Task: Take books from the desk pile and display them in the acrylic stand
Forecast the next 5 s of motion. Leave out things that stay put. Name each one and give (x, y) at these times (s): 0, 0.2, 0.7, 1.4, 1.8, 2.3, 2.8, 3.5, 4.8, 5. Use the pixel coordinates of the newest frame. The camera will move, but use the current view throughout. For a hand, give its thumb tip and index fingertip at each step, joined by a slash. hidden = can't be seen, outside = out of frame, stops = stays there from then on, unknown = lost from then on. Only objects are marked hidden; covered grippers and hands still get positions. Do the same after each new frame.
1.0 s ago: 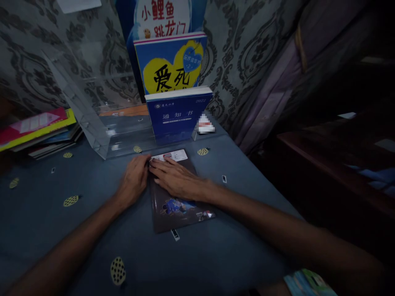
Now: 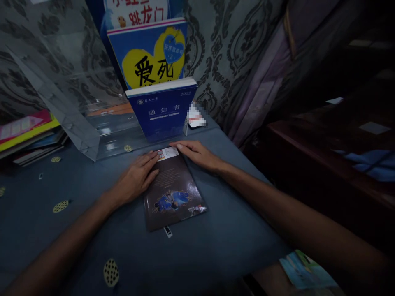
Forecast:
blue novel with gold title and dark brown back cover: (172, 187) (171, 188) (169, 187) (167, 186) (170, 186) (170, 186) (169, 189) (175, 244) (167, 181) (167, 183)
left hand: (158, 171)/(162, 156) (172, 167)/(178, 155) (177, 173)/(187, 163) (191, 217)/(210, 208) (172, 194)/(185, 178) (145, 192)/(153, 171) (147, 249)/(165, 225) (151, 295)/(169, 263) (142, 179)/(140, 165) (138, 178)/(140, 166)

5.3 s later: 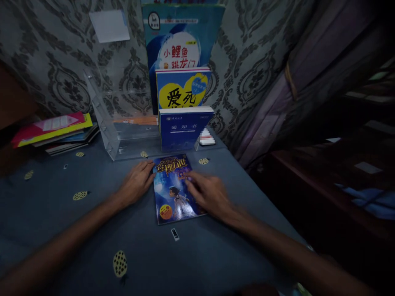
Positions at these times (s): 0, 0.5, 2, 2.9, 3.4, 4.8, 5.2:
blue novel with gold title and dark brown back cover: (177, 187) (179, 189) (176, 186) (176, 186) (177, 187) (157, 191) (157, 191)
left hand: (155, 173)/(157, 165) (153, 174)/(158, 166) (203, 229)/(218, 208) (164, 171)/(167, 160) (164, 171)/(166, 161) (182, 192)/(175, 190) (179, 190)/(176, 191)
right hand: (185, 180)/(180, 177) (156, 173)/(149, 163) (187, 157)/(178, 152) (165, 192)/(158, 177) (171, 223)/(161, 205) (202, 164)/(193, 160) (203, 166)/(194, 160)

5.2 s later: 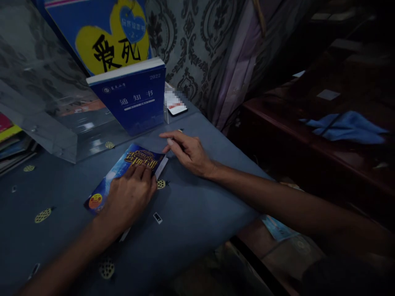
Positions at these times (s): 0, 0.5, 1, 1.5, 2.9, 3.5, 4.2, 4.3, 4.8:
blue novel with gold title and dark brown back cover: (127, 184) (126, 186) (125, 183) (125, 184) (130, 183) (135, 181) (119, 73) (121, 75) (126, 81)
left hand: (152, 175)/(150, 176) (155, 176)/(150, 173) (149, 170)/(148, 162) (129, 227)/(139, 189) (118, 177)/(115, 162) (112, 172)/(111, 161) (82, 77)/(82, 63) (89, 81)/(89, 70) (101, 89)/(102, 86)
right hand: (168, 141)/(158, 137) (163, 150)/(154, 148) (158, 154)/(148, 146) (157, 156)/(149, 146) (147, 195)/(143, 174) (155, 173)/(153, 152) (149, 82)/(148, 74) (150, 83)/(150, 76) (153, 87)/(151, 75)

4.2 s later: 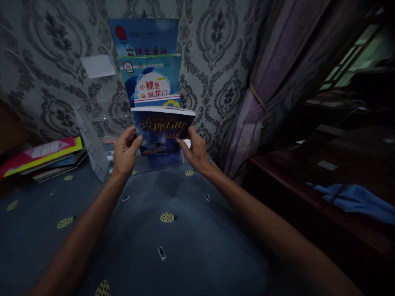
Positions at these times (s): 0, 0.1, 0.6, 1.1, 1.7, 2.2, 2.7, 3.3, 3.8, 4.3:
blue novel with gold title and dark brown back cover: (162, 132) (162, 133) (163, 134) (164, 140) (163, 146) stops
left hand: (144, 134)/(144, 125) (146, 135)/(146, 128) (149, 138)/(148, 135) (146, 144)/(146, 140) (146, 147)/(144, 138) (145, 147)/(147, 143) (145, 147)/(147, 143) (145, 148)/(147, 145) (145, 151)/(144, 140) (143, 156)/(141, 142)
right hand: (177, 138)/(177, 133) (178, 138)/(178, 134) (178, 139)/(178, 132) (178, 141)/(177, 135) (179, 148)/(178, 136) (180, 151)/(175, 142) (179, 150)/(179, 136) (180, 151)/(176, 137) (180, 157)/(177, 143) (170, 178)/(162, 167)

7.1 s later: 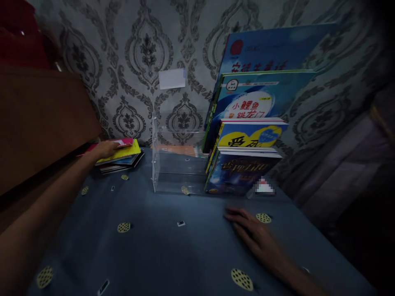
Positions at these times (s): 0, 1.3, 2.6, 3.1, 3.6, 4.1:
thin pink book: (111, 146) (127, 251) outside (222, 287) (219, 283) (222, 283)
left hand: (118, 151)/(122, 148) (107, 265)/(125, 254) (177, 270)/(203, 269) (188, 232)/(193, 216) (209, 225)/(221, 214) (211, 225)/(224, 215)
right hand: (234, 223)/(222, 218) (232, 225)/(219, 220) (216, 238)/(205, 219) (219, 226)/(212, 209) (229, 215)/(216, 202) (230, 216)/(217, 203)

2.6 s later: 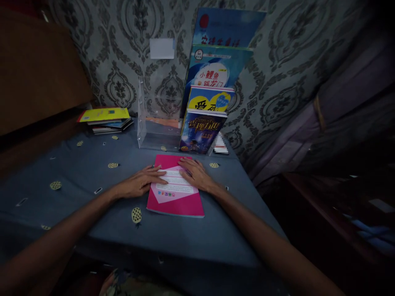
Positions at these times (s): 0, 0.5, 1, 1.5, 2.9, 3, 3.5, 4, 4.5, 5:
left hand: (151, 184)/(167, 183) (162, 169)/(168, 162) (178, 167)/(188, 161) (179, 167)/(189, 162) (183, 168)/(189, 166) (183, 168)/(188, 167) (191, 211)/(191, 198) (190, 213)/(191, 205) (190, 208)/(192, 206) (190, 214)/(190, 207)
right hand: (180, 173)/(176, 164) (184, 168)/(182, 159) (192, 160)/(185, 154) (192, 160)/(186, 154) (196, 165)/(189, 163) (196, 165)/(188, 163) (195, 165)/(188, 163) (196, 165)/(188, 162) (195, 173)/(187, 171) (197, 217)/(191, 200)

